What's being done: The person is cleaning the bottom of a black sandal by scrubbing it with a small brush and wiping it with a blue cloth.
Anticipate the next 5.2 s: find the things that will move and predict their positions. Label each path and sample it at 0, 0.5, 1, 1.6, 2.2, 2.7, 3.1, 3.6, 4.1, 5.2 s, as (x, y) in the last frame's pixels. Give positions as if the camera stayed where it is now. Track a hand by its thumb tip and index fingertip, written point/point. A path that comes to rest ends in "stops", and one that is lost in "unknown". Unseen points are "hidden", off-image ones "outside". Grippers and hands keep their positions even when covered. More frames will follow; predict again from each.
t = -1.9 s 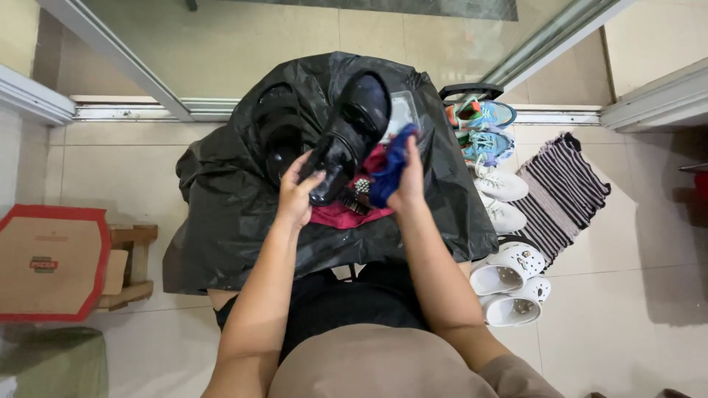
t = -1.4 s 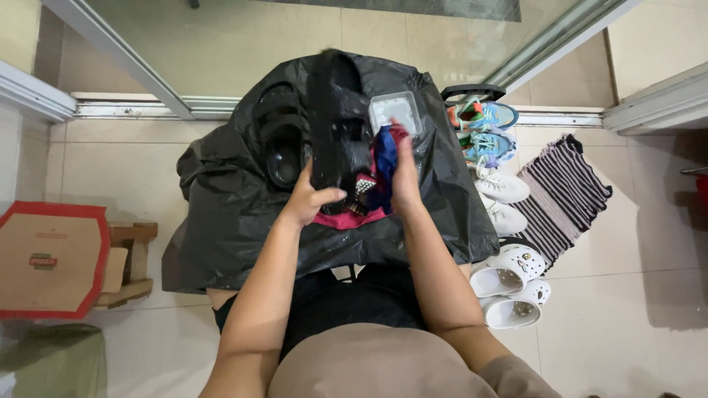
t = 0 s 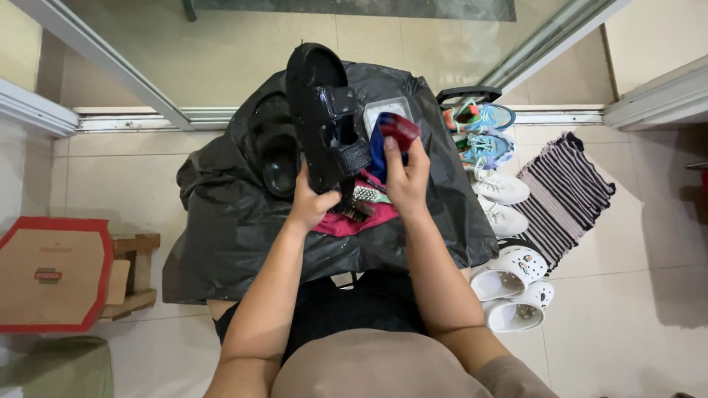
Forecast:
black two-strap sandal: (326, 119) (339, 126) (328, 126) (308, 123) (304, 129) (332, 135) (341, 125) (348, 128) (334, 125) (338, 129)
blue and red cloth: (388, 140) (367, 150) (378, 147) (351, 154) (400, 179) (358, 162) (374, 161) (354, 199) (386, 156) (379, 157)
left hand: (337, 192)/(328, 161) (344, 202)/(339, 177) (343, 199)/(337, 172) (341, 186)/(323, 165) (329, 203)/(319, 173) (348, 205)/(345, 172) (350, 200)/(346, 168) (354, 211)/(344, 177) (340, 198)/(336, 169) (342, 204)/(341, 173)
right hand: (390, 137)/(386, 129) (369, 162)/(358, 151) (359, 160)/(377, 133) (358, 180)/(347, 158) (434, 181)/(431, 169) (374, 150)/(361, 129) (372, 189)/(362, 147) (336, 225)/(340, 195) (393, 146)/(386, 142) (382, 150)/(375, 145)

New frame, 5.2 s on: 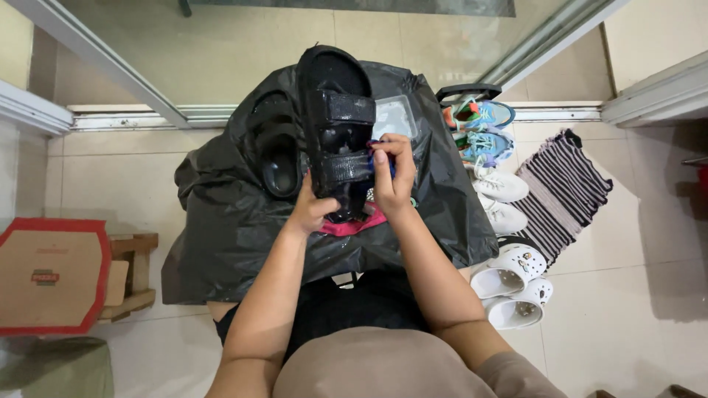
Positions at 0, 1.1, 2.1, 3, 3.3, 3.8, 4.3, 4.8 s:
black two-strap sandal: (336, 129) (352, 126) (340, 131) (345, 128) (334, 125) (334, 117) (325, 109) (332, 111)
blue and red cloth: (379, 158) (364, 158) (366, 166) (355, 159) (372, 157) (365, 155) (367, 158) (369, 149)
left hand: (342, 205)/(340, 174) (343, 203)/(343, 174) (345, 213)/(344, 177) (344, 206)/(343, 172) (343, 207)/(338, 177) (341, 192)/(335, 163) (336, 193)/(328, 155) (338, 192)/(334, 160)
right hand: (382, 151)/(375, 147) (361, 174)/(358, 165) (370, 171)/(366, 163) (356, 168)/(356, 163) (357, 172)/(372, 172) (365, 169)/(366, 178) (366, 156)/(379, 162) (370, 165)/(381, 160)

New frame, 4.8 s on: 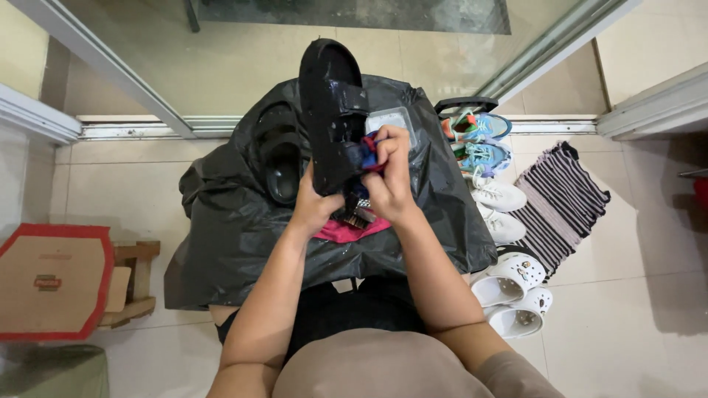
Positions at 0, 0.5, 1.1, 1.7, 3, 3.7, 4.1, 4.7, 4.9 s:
black two-strap sandal: (334, 119) (341, 121) (306, 115) (348, 141) (329, 126) (355, 131) (356, 135) (335, 129) (324, 124)
blue and red cloth: (370, 154) (369, 161) (364, 171) (424, 147) (354, 160) (361, 119) (361, 98) (349, 147) (341, 147)
left hand: (340, 197)/(336, 166) (344, 197)/(338, 170) (328, 197)/(320, 167) (349, 220)/(345, 182) (350, 193)/(332, 153) (352, 196)/(352, 149) (352, 199)/(350, 146) (325, 160)/(327, 135) (316, 151)/(321, 133)
right hand: (371, 169)/(381, 165) (373, 186)/(377, 172) (363, 192)/(369, 153) (461, 115)/(440, 98) (361, 184)/(352, 161) (351, 117)/(350, 108) (356, 127)/(355, 114) (347, 172)/(334, 152) (347, 179)/(331, 164)

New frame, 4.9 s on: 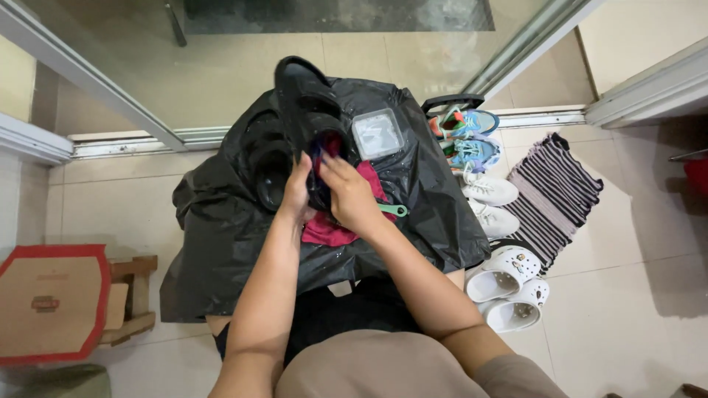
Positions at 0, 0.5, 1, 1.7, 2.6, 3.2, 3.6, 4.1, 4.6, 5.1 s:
black two-strap sandal: (311, 128) (314, 103) (287, 103) (275, 101) (279, 102) (277, 98) (312, 85) (348, 83) (330, 99) (306, 93)
blue and red cloth: (327, 149) (333, 174) (371, 165) (349, 184) (387, 195) (390, 169) (353, 156) (368, 86) (358, 128) (341, 140)
left hand: (304, 155)/(309, 137) (303, 141)/(306, 122) (286, 144)/(288, 119) (267, 146)/(291, 124) (269, 146)/(297, 124) (271, 140)/(294, 120) (327, 130)/(299, 104) (353, 129)/(335, 100) (339, 133)/(324, 115) (326, 141)/(315, 119)
right hand: (335, 180)/(319, 167) (317, 196)/(326, 194) (397, 134)/(386, 133) (359, 198)/(344, 176) (437, 154)/(408, 157) (399, 168)/(404, 172) (338, 174)/(348, 141) (346, 132)/(343, 134) (347, 145)/(345, 147) (353, 182)/(356, 141)

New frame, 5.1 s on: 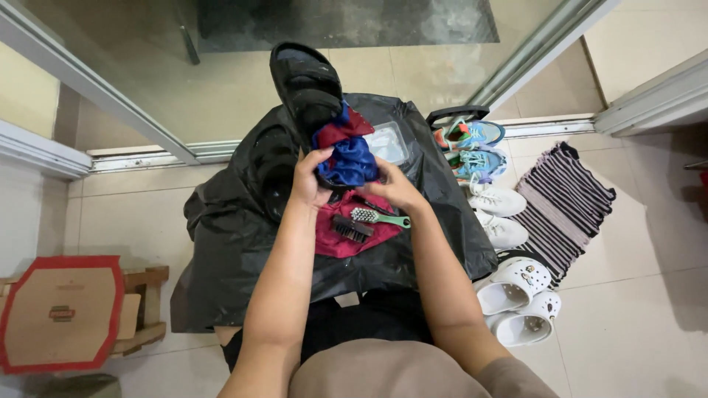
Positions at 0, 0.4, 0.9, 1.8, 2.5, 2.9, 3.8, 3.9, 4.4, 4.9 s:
black two-strap sandal: (312, 105) (326, 108) (364, 121) (326, 104) (333, 106) (291, 97) (289, 95) (293, 102) (310, 105) (295, 101)
blue and red cloth: (345, 149) (350, 157) (374, 74) (352, 177) (343, 178) (334, 182) (329, 178) (337, 168) (335, 154) (334, 170)
left hand: (331, 150)/(321, 129) (344, 154)/(325, 130) (371, 170)/(356, 135) (327, 142)/(320, 123) (337, 152)/(322, 127) (306, 147)/(291, 124) (301, 147)/(297, 124) (303, 147)/(299, 124) (313, 149)/(309, 130) (309, 156)/(302, 132)
right hand: (358, 190)/(360, 150) (357, 175)/(349, 150) (361, 97)/(365, 85) (359, 199)/(341, 185) (350, 164)/(352, 154) (342, 195)/(328, 175) (345, 188)/(328, 175) (351, 178)/(334, 162) (350, 171)/(334, 152) (346, 186)/(329, 163)

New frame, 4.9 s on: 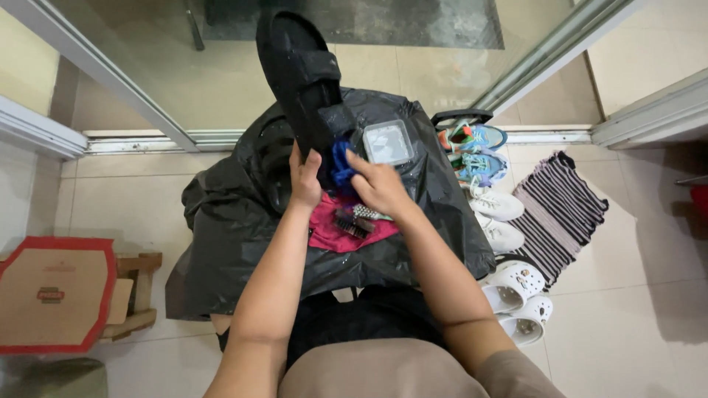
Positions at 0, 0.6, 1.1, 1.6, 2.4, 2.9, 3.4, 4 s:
black two-strap sandal: (308, 95) (306, 98) (294, 91) (287, 92) (291, 90) (296, 90) (309, 88) (302, 88)
blue and red cloth: (343, 167) (344, 175) (336, 186) (351, 164) (345, 165) (338, 184) (344, 177) (374, 170)
left hand: (318, 151)/(312, 126) (318, 153)/(306, 127) (309, 152)/(300, 123) (301, 153)/(295, 122) (315, 152)/(304, 126) (307, 153)/(301, 124) (308, 152)/(311, 127) (321, 161)/(315, 125)
right hand: (353, 183)/(338, 159) (357, 189)/(345, 167) (348, 200)/(335, 176) (360, 187)/(350, 164) (352, 192)/(341, 165) (345, 206)/(331, 175) (355, 204)/(338, 171) (380, 191)/(370, 175)

